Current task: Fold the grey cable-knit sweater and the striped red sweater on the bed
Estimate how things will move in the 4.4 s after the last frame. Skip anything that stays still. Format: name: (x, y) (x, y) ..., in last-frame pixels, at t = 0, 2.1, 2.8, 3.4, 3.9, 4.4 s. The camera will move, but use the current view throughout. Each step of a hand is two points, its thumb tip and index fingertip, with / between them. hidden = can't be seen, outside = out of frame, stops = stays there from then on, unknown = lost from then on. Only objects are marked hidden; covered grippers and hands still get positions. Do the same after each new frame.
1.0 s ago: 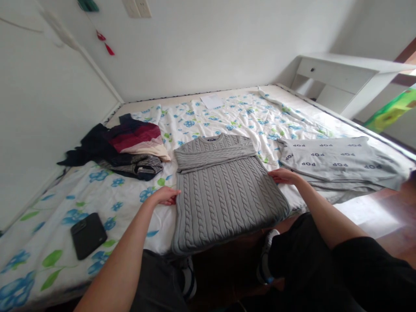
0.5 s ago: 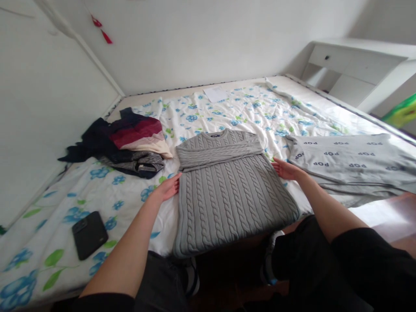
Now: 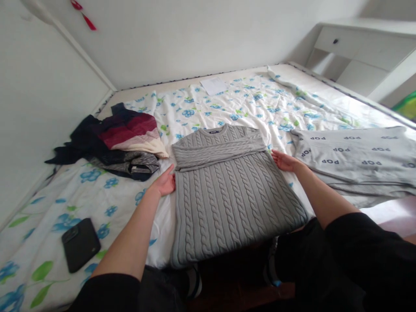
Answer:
grey cable-knit sweater: (231, 191) (234, 213) (237, 219) (232, 216) (231, 210) (232, 211)
left hand: (178, 163)/(185, 171) (170, 216)/(170, 216) (193, 218)/(190, 206) (183, 213)/(176, 208) (191, 206)/(184, 202) (189, 194)/(185, 187)
right hand: (270, 151)/(267, 155) (295, 194)/(294, 194) (285, 193)/(278, 181) (286, 187)/(289, 182) (276, 185)/(284, 181) (280, 171)/(282, 163)

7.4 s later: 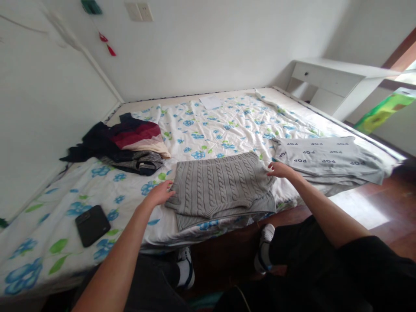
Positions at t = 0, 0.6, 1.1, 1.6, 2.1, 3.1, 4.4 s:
left hand: (182, 192)/(178, 187) (212, 216)/(209, 215) (194, 180)/(191, 176) unknown
right hand: (265, 176)/(267, 172) (244, 206)/(240, 198) (250, 174)/(251, 172) (254, 169)/(259, 165) (255, 167)/(263, 169) (252, 167)/(261, 168) (270, 198)/(282, 197)

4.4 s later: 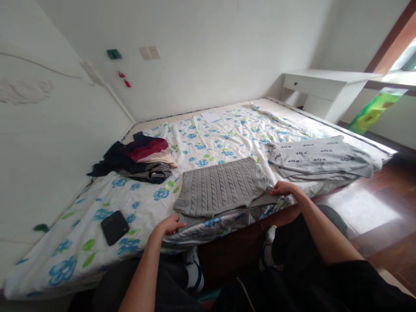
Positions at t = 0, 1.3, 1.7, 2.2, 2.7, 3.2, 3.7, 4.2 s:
left hand: (190, 226)/(178, 226) (212, 222)/(216, 218) (208, 196)/(209, 196) (205, 189)/(197, 175) stops
right hand: (266, 196)/(277, 194) (251, 212)/(248, 211) (243, 206)/(246, 210) (233, 199)/(238, 202) (197, 183)/(196, 173) (219, 177)/(218, 169) (246, 161)/(250, 156) (247, 154)/(252, 155)

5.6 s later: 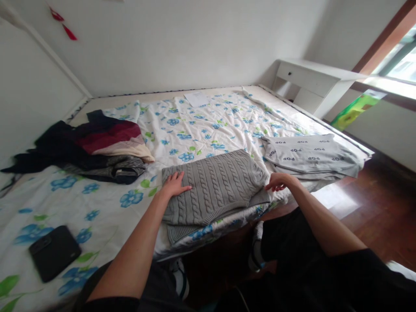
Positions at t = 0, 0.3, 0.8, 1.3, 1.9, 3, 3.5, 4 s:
left hand: (191, 186)/(181, 172) (190, 187)/(181, 172) (192, 188)/(182, 172) (191, 188)/(182, 172) (209, 209)/(205, 208) (203, 223)/(205, 219) (185, 195)/(178, 179) (183, 194)/(172, 176)
right hand: (261, 192)/(269, 191) (261, 195)/(271, 192) (262, 185)/(269, 186) (263, 180)/(268, 180) (250, 203)/(248, 197) (237, 192)/(238, 192) (235, 198)/(232, 192) (217, 185)/(217, 182)

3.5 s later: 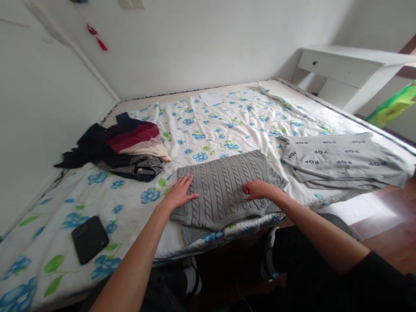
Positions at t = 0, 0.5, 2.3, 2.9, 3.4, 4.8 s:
left hand: (199, 195)/(192, 178) (196, 194)/(187, 175) (174, 177)/(180, 169) (171, 171)/(172, 170) (174, 165)/(171, 169) unknown
right hand: (249, 201)/(246, 195) (230, 186)/(230, 183) (253, 154)/(256, 152) (257, 152)/(260, 156) (256, 153)/(260, 156) (281, 180)/(282, 177)

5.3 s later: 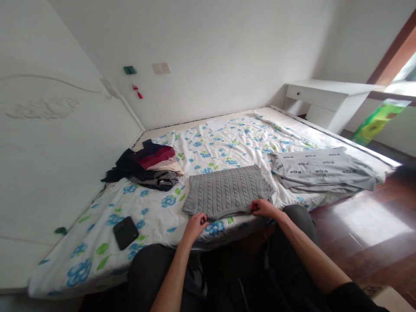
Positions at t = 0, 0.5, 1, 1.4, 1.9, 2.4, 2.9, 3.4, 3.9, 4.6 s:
left hand: (208, 224)/(207, 222) (204, 221)/(206, 223) (209, 227)/(212, 224) (219, 222)/(223, 218) (218, 224)/(219, 227) (219, 220)/(220, 219) (220, 215)/(217, 222) (201, 195)/(201, 192) (202, 197)/(199, 183) (203, 198)/(200, 185)
right hand: (255, 214)/(252, 211) (266, 208)/(261, 208) (265, 213)/(259, 211) (257, 213)/(249, 211) (256, 213)/(255, 215) (251, 212)/(247, 210) (247, 210)/(251, 214) (247, 211)/(249, 212) (229, 198)/(229, 186) (211, 184)/(212, 177)

